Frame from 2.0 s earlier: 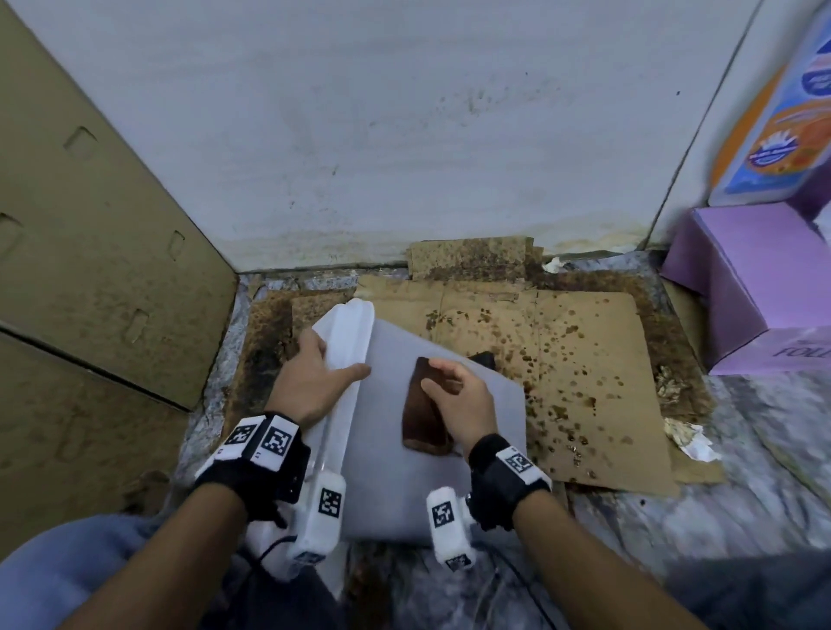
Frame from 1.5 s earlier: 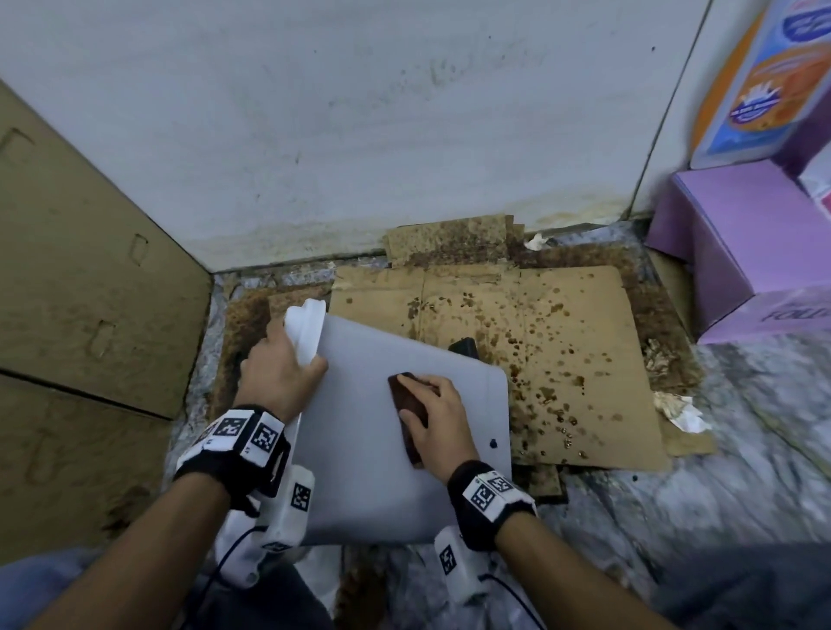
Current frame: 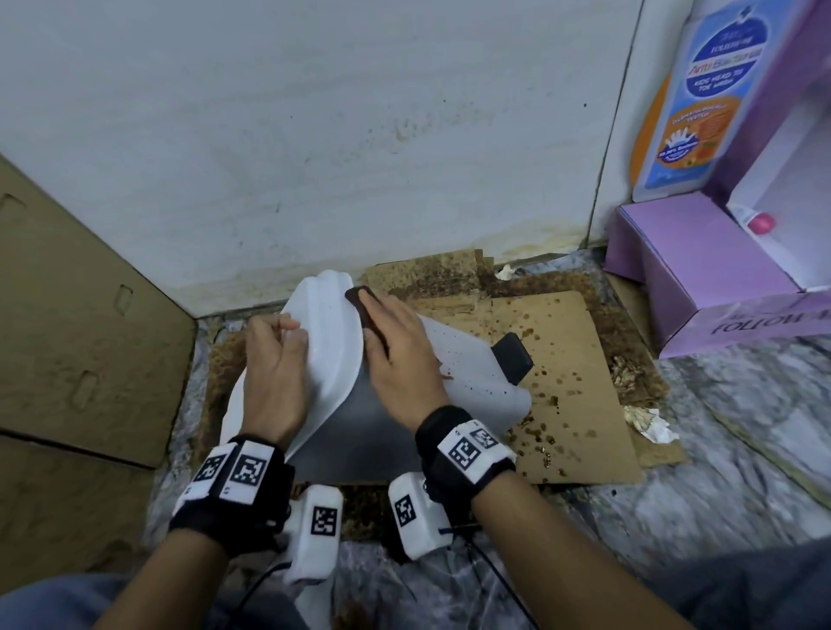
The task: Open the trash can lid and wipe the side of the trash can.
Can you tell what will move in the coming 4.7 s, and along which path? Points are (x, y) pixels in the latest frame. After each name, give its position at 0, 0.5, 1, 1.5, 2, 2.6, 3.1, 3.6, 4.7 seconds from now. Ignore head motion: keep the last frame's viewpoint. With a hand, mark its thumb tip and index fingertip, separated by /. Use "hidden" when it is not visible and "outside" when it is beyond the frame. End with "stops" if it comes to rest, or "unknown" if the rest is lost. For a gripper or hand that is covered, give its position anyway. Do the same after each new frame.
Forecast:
grey pedal trash can with white lid: (377, 390) (379, 386) (373, 389) (378, 384) (386, 382) (388, 382) (375, 389) (371, 392) (374, 418)
brown sponge cloth: (364, 309) (382, 367) (386, 364) (380, 364) (444, 370) (467, 384) (432, 386) (398, 386) (394, 378)
left hand: (298, 331)/(296, 323) (281, 314)/(280, 290) (289, 321)/(286, 293) (295, 318)/(292, 294) (298, 313)/(299, 290) (289, 315)/(290, 291) (269, 323)/(269, 306) (277, 329)/(286, 319) (267, 353)/(276, 327)
right hand: (369, 326)/(362, 288) (381, 371)/(372, 331) (384, 369)/(381, 328) (375, 370)/(371, 329) (438, 373)/(436, 342) (470, 384)/(468, 356) (432, 386)/(430, 352) (399, 387)/(388, 350) (392, 371)/(387, 338)

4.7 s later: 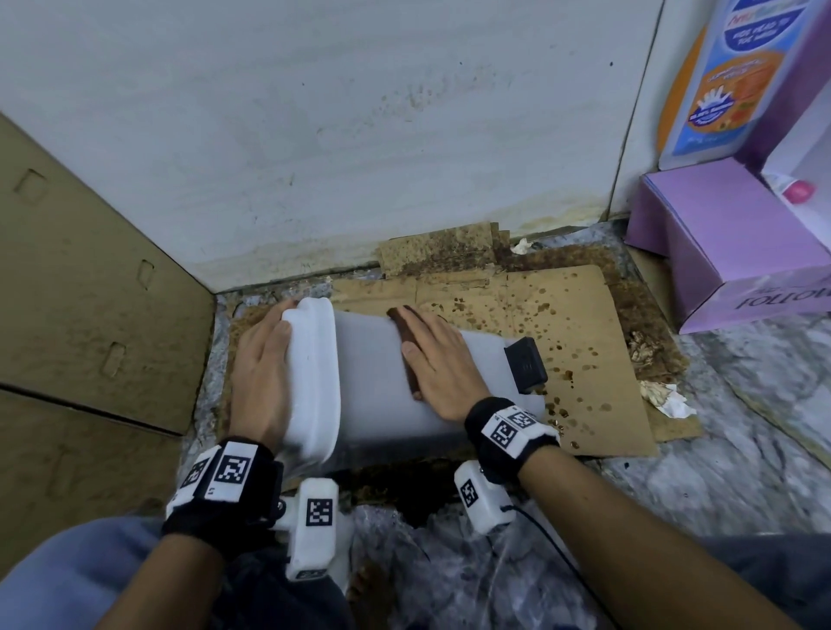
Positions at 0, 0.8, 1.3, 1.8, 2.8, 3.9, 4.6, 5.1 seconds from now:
grey pedal trash can with white lid: (390, 386) (402, 385) (401, 384) (407, 386) (399, 385) (384, 378) (397, 374) (410, 374)
brown sponge cloth: (409, 348) (455, 354) (429, 350) (469, 333) hidden (466, 377) (525, 401) (536, 404)
left hand: (284, 321)/(292, 296) (288, 325)/(302, 300) (291, 319)/(303, 302) (298, 327)/(309, 300) (295, 321)/(306, 296) (282, 302)/(292, 289) (297, 296)/(317, 300) (303, 291)/(324, 289)
right hand: (407, 341)/(402, 308) (454, 344)/(455, 324) (426, 348)/(430, 313) (465, 332)/(468, 327) (463, 315)/(480, 328) (466, 399)/(460, 361) (528, 425)/(527, 384) (542, 427)/(538, 391)

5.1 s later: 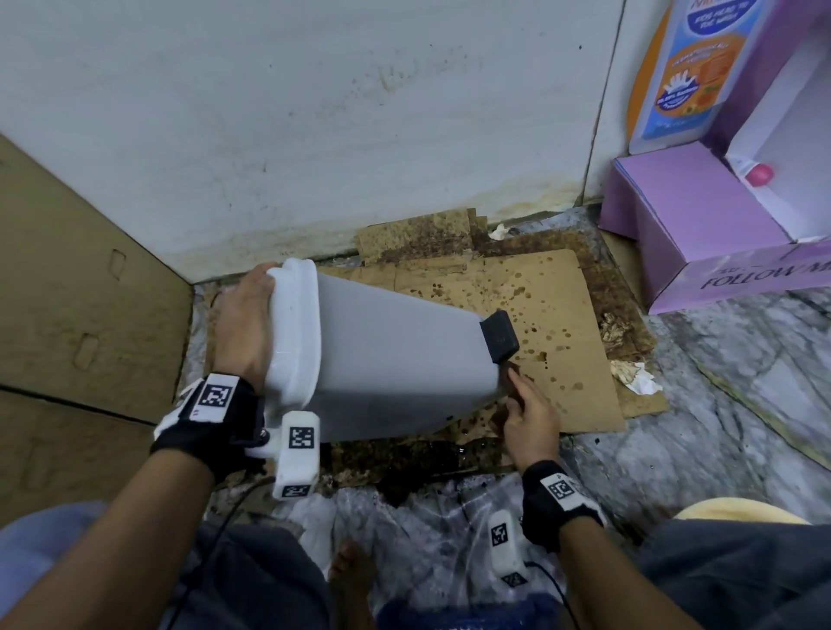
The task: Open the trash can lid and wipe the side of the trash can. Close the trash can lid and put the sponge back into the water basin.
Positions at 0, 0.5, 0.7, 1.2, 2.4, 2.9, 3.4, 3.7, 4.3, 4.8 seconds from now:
grey pedal trash can with white lid: (379, 353) (370, 369) (358, 366) (365, 371) (376, 364) (374, 363) (363, 366) (363, 366) (411, 373) (415, 381)
brown sponge cloth: (506, 382) (309, 281) (292, 301) (306, 291) (382, 317) (369, 296) (363, 316) (362, 318) (431, 342) (460, 361)
left hand: (269, 272)/(292, 271) (284, 280)/(294, 276) (282, 282)/(291, 267) (280, 290)/(291, 269) (300, 283)/(305, 261) (300, 294)/(297, 274) (272, 393)/(250, 380) (271, 378)/(249, 376) (347, 332)/(308, 298) (345, 375)/(320, 302)
right hand: (512, 403)/(508, 370) (339, 310)/(311, 282) (306, 326)/(306, 315) (305, 282)/(319, 293) (364, 276)/(347, 257) (318, 292)/(316, 270) (295, 298)/(275, 279) (300, 314)/(282, 278) (371, 320)/(387, 261) (417, 339)/(411, 268)

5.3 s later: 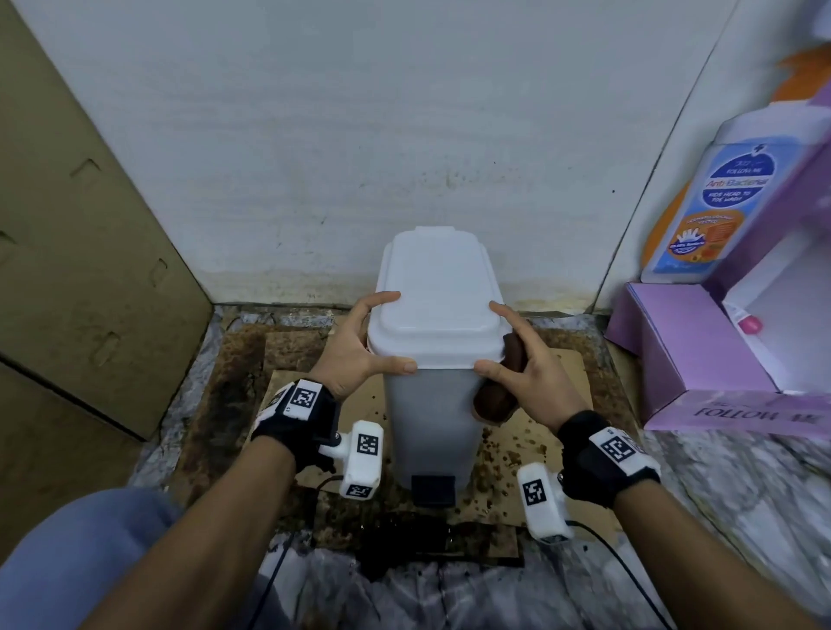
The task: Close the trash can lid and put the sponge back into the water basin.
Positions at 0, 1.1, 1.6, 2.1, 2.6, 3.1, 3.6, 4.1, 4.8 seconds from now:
brown sponge cloth: (500, 383) (480, 423) (506, 432) (509, 401) (682, 441) outside outside outside outside
left hand: (417, 372)/(399, 301) (412, 418)/(393, 348) (411, 399)/(397, 347) (493, 404)/(485, 394) (682, 416)/(674, 377) outside outside outside outside
right hand: (477, 364)/(490, 304) (460, 413)/(475, 355) (485, 403)/(511, 366) (508, 335)/(524, 366) (732, 423)/(758, 443) outside outside outside outside

